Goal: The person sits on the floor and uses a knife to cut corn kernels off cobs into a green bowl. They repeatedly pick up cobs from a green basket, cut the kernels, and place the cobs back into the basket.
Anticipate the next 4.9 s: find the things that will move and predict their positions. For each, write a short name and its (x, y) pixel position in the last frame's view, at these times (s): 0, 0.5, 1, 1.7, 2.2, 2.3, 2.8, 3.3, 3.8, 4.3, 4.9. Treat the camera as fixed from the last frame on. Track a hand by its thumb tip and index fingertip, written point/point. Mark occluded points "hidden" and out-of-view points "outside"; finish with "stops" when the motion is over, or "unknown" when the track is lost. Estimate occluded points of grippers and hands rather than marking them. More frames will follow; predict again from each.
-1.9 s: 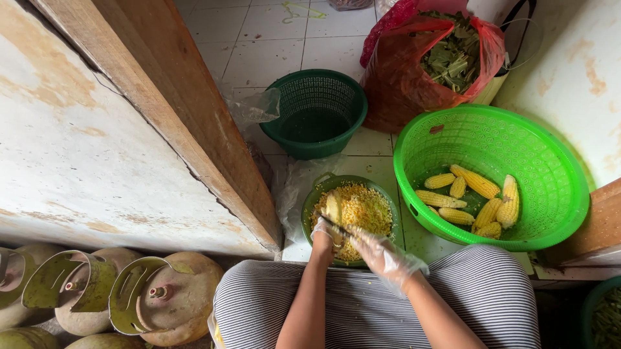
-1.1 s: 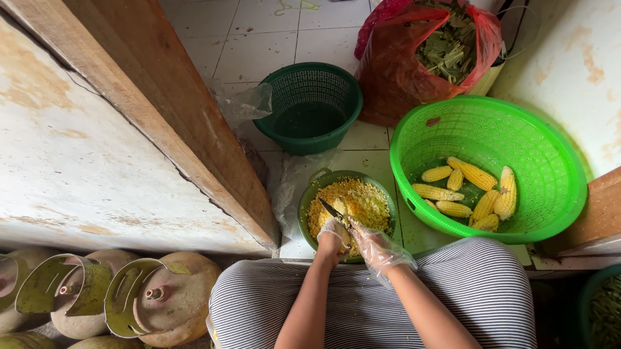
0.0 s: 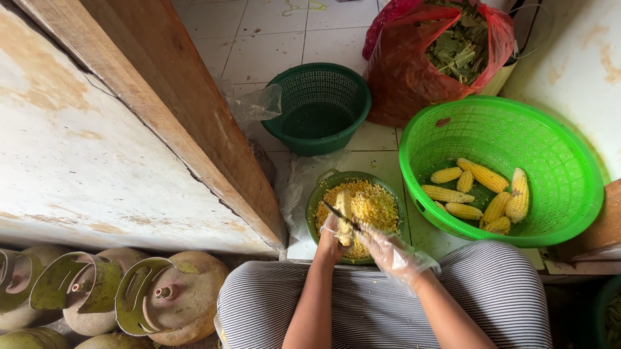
partly stripped corn cob: (344, 216) (339, 209) (345, 213) (350, 216) (365, 236) (365, 236) (345, 215) (340, 207) (345, 218) (360, 229) (353, 214)
small dark-bladed knife: (347, 221) (338, 233) (340, 223) (347, 217) (370, 211) (370, 202) (360, 207) (339, 224) (342, 219) (351, 214) (372, 203)
left hand: (334, 206)/(349, 211) (327, 203)/(345, 204) (340, 208)/(353, 217) (345, 219)/(354, 222) (365, 231)/(373, 230) (365, 230)/(375, 228) (335, 211)/(349, 211) (332, 207)/(343, 212) (345, 225)/(348, 214) (354, 244)/(359, 226) (344, 213)/(356, 216)
right hand: (394, 222)/(366, 225) (363, 255)/(358, 237) (372, 250)/(365, 235) (370, 238)/(361, 228) (375, 222)/(371, 221) (377, 215)/(373, 214) (385, 234)/(374, 214) (385, 230)/(362, 224) (370, 246)/(362, 230) (370, 235)/(363, 227) (379, 223)/(376, 197)

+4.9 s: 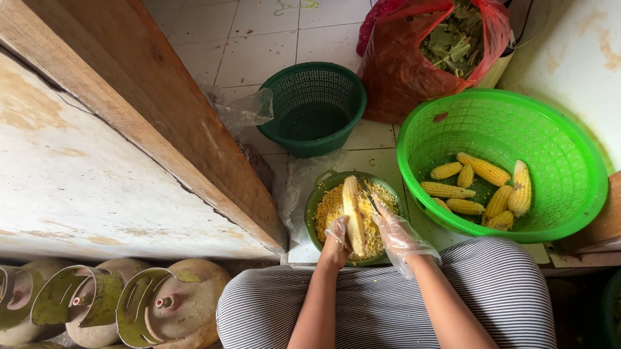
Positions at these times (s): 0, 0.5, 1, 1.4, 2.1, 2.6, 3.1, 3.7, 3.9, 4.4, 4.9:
partly stripped corn cob: (353, 214) (344, 215) (342, 213) (342, 213) (340, 206) (347, 215) (349, 223) (338, 218) (337, 218) (332, 213) (330, 215)
small dark-bladed knife: (372, 203) (360, 195) (363, 199) (359, 200) (338, 226) (341, 221) (355, 217) (358, 209) (354, 207) (333, 231) (333, 233)
left hand: (344, 214)/(356, 216) (331, 207)/(355, 213) (331, 208)/(352, 207) (335, 207)/(351, 210) (328, 205)/(344, 207) (337, 211)/(354, 222) (339, 214)/(352, 215) (326, 209)/(342, 207) (325, 208)/(341, 206) (321, 208)/(336, 206) (322, 211)/(334, 208)
right hand: (380, 223)/(376, 196) (374, 225)/(369, 199) (377, 233)/(367, 220) (373, 229)/(366, 216) (372, 245)/(359, 230) (379, 233)/(360, 224) (387, 229)/(363, 221) (389, 217)/(364, 212) (372, 218)/(358, 209) (362, 248)/(351, 235) (369, 249)/(355, 237)

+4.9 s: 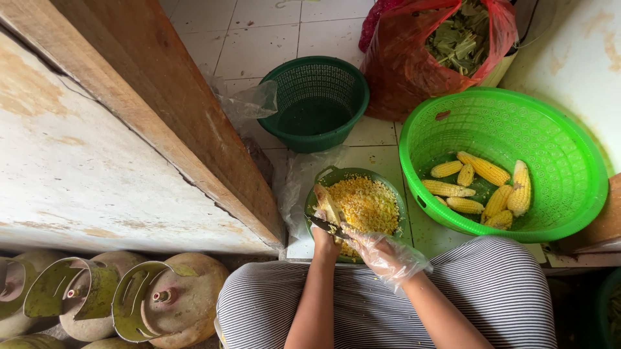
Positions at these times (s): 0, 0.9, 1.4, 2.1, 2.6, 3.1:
partly stripped corn cob: (330, 211) (345, 216) (353, 222) (349, 220) (347, 223) (354, 232)
small dark-bladed knife: (332, 229) (344, 207) (351, 203) (361, 193) (345, 211) (354, 199)
left hand: (322, 207)/(334, 204) (332, 206)/(348, 210) (346, 211)/(361, 219) (340, 212)/(353, 215) (337, 208)/(352, 216) (347, 215)/(363, 224)
right hand: (368, 246)/(354, 234) (376, 234)/(361, 221) (372, 225)/(360, 205) (371, 221)/(370, 197) (372, 231)/(364, 217) (369, 223)/(366, 209)

